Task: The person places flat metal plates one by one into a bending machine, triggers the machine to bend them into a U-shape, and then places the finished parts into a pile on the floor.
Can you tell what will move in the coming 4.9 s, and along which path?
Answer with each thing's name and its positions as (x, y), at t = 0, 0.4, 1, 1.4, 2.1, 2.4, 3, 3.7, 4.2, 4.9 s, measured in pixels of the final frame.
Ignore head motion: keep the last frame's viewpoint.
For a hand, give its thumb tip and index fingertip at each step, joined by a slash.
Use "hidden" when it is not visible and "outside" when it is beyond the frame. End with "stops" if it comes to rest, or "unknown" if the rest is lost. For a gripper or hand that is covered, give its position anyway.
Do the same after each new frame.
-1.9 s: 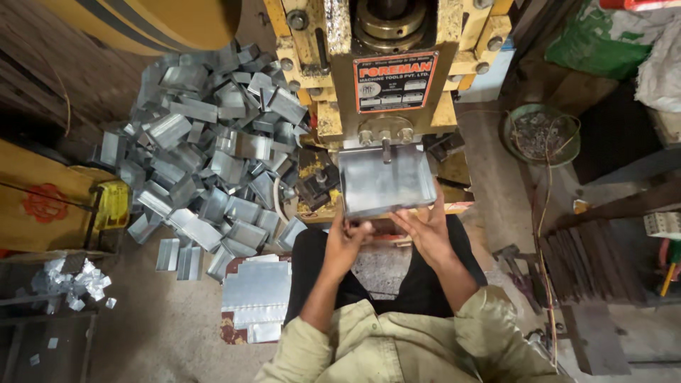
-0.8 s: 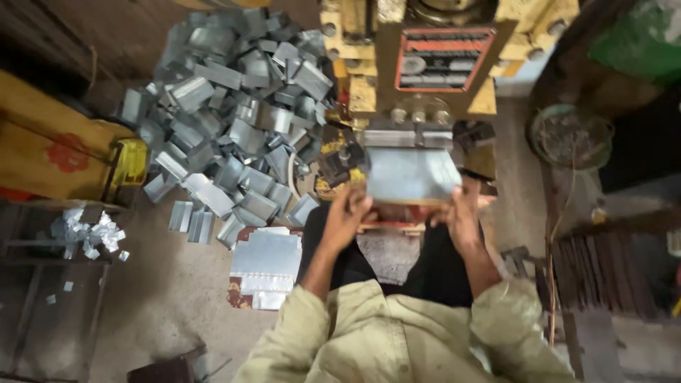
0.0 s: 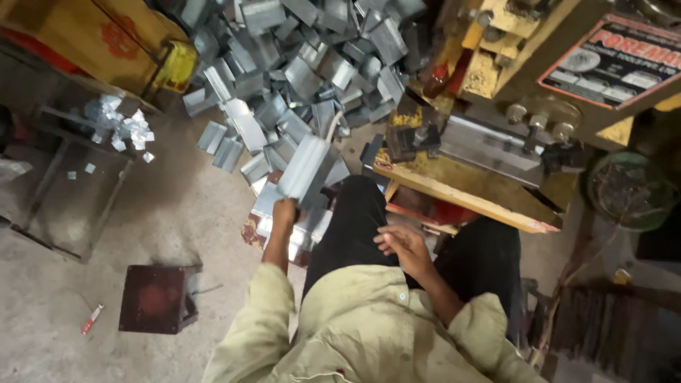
notched silver metal plate: (303, 216) (303, 216) (303, 216) (284, 206) (288, 207) (295, 174) (447, 209) (474, 184) (487, 170) (453, 203)
left hand: (298, 193)/(301, 202) (255, 84)/(274, 80) (281, 237)/(263, 242) (291, 226)/(293, 225) (283, 218)/(283, 229) (288, 179)/(282, 184) (405, 209)/(411, 204) (417, 183)/(427, 193) (394, 172)/(421, 180) (437, 235)/(436, 215)
right hand: (387, 235)/(380, 231) (406, 231)/(400, 230) (408, 231)/(403, 228) (413, 230)/(406, 226) (414, 232)/(409, 229) (413, 232)/(407, 227) (482, 255)/(480, 234) (504, 230)/(522, 208) (565, 226)/(529, 205) (527, 283)/(505, 267)

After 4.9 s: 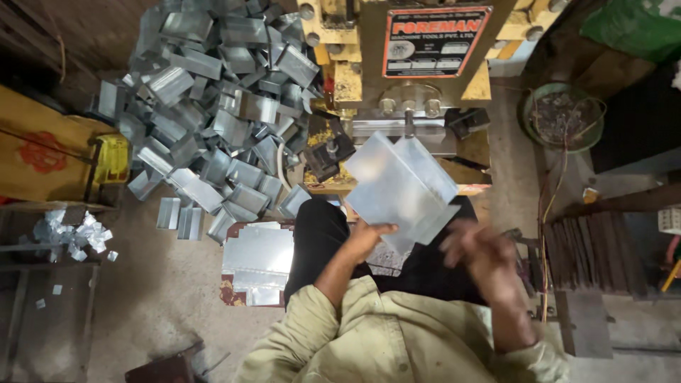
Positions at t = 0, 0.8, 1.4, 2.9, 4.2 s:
notched silver metal plate: (401, 191) (403, 163) (406, 153) stops
left hand: (397, 228)/(391, 209) (355, 190)/(365, 192) (330, 187)/(363, 208) (378, 194)/(394, 201) (403, 183)/(404, 201)
right hand: (478, 244)/(457, 236) (489, 185)/(436, 181) (497, 177)/(435, 178) (408, 206)/(400, 208) (461, 198)/(434, 204)

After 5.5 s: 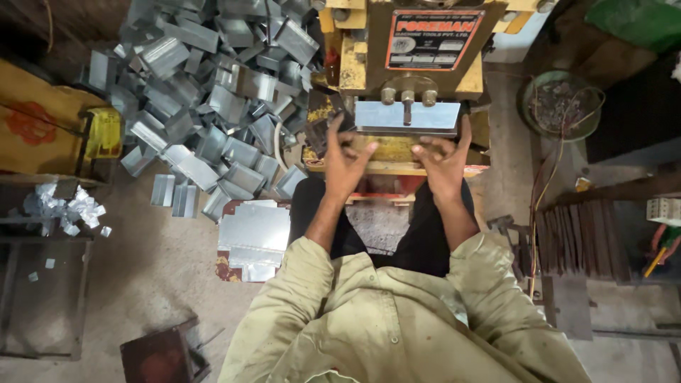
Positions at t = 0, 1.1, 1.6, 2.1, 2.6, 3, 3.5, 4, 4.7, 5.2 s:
notched silver metal plate: (406, 117) (239, 174) hidden hidden hidden hidden hidden hidden hidden hidden
notched silver metal plate: (254, 232) (254, 232) (254, 232) (246, 233) (235, 213) (303, 180) (403, 159) (402, 149) (408, 149) (399, 146)
left hand: (374, 146)/(348, 123) (234, 196)/(239, 194) (200, 160)/(202, 160) (255, 243)/(244, 251) (236, 220)/(237, 225) (279, 194)/(285, 196) (367, 191)/(368, 180) (344, 163)/(360, 160) (365, 200)/(391, 176) (354, 179)/(361, 186)
right hand: (418, 149)/(462, 122) (349, 218)/(342, 214) (370, 208)/(365, 208) (365, 213)/(359, 211) (369, 207)/(363, 207) (380, 224)/(369, 199) (449, 192)/(445, 172) (463, 163)/(450, 150) (454, 226)/(428, 213) (460, 175)/(432, 173)

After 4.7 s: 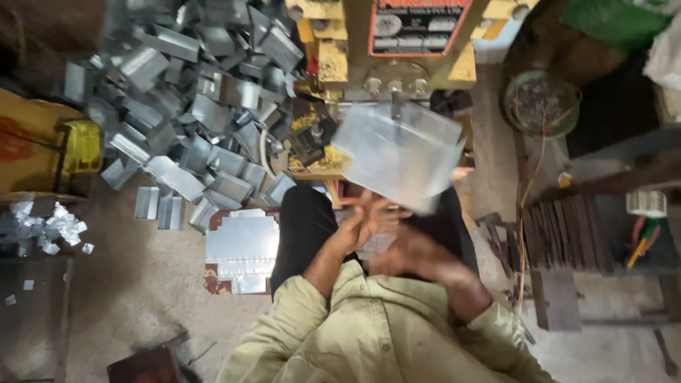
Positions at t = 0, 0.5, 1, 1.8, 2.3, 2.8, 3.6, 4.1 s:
notched silver metal plate: (397, 154) (387, 151) (391, 147) (423, 146) (388, 139) (392, 125) (396, 147) (387, 125)
left hand: (356, 207)/(381, 181) (344, 186)/(351, 193) (328, 175)/(350, 185) (360, 181)/(378, 177) (357, 169)/(349, 146) (382, 182)/(389, 174) (323, 166)/(349, 153) (355, 158)/(335, 134)
right hand: (447, 230)/(420, 218) (450, 177)/(421, 176) (473, 161)/(423, 160) (446, 170)/(454, 152) (400, 176)/(389, 183) (417, 178)/(399, 179) (426, 172)/(443, 142) (410, 157)/(430, 132)

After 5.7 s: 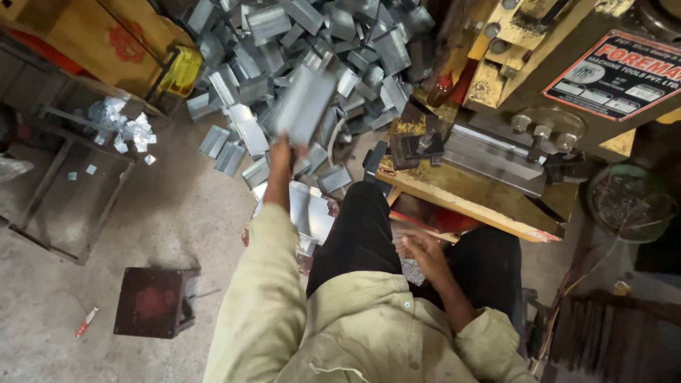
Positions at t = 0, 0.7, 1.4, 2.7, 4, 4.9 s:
notched silver metal plate: (309, 213) (287, 218) (289, 215) (463, 229) (476, 191) (473, 186)
left hand: (284, 120)/(295, 128) (286, 232)/(266, 233) (273, 230)/(247, 233) (435, 262)/(444, 265) (394, 181)/(419, 187) (417, 197)/(424, 191)
right hand: (406, 239)/(401, 234) (406, 244)/(401, 242) (411, 248)/(406, 246) (518, 267)/(512, 237) (550, 209)/(520, 194) (530, 237)/(495, 224)

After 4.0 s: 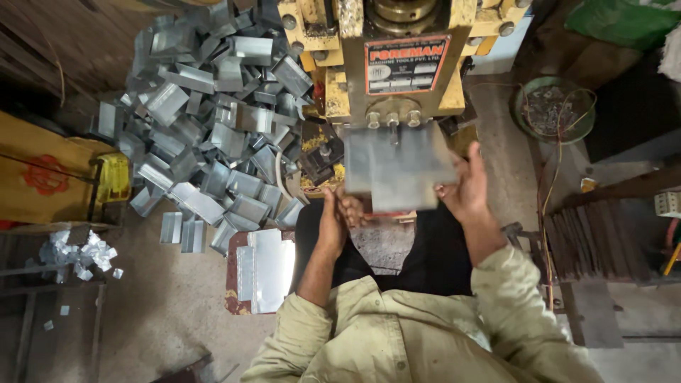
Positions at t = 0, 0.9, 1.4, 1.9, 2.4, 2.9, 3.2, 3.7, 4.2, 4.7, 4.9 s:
notched silver metal plate: (398, 167) (393, 164) (396, 162) (397, 164) (417, 158) (391, 154) (392, 157) (393, 143) (397, 185) (394, 140) (394, 140)
left hand: (324, 193)/(352, 186) (354, 196)/(359, 187) (348, 196)/(359, 199) (329, 192)/(358, 197) (359, 200)/(380, 193) (360, 186)/(363, 178) (366, 210)/(372, 207) (396, 160)/(405, 171) (322, 182)/(361, 183) (362, 174)/(348, 149) (362, 174)/(346, 160)
right hand: (465, 154)/(439, 152) (460, 185)/(430, 187) (475, 182)/(436, 180) (479, 176)/(432, 178) (459, 167)/(451, 160) (407, 191)/(400, 192) (406, 192)/(402, 193) (448, 185)/(419, 191) (427, 185)/(434, 166) (413, 168)/(438, 146) (413, 170)/(438, 148)

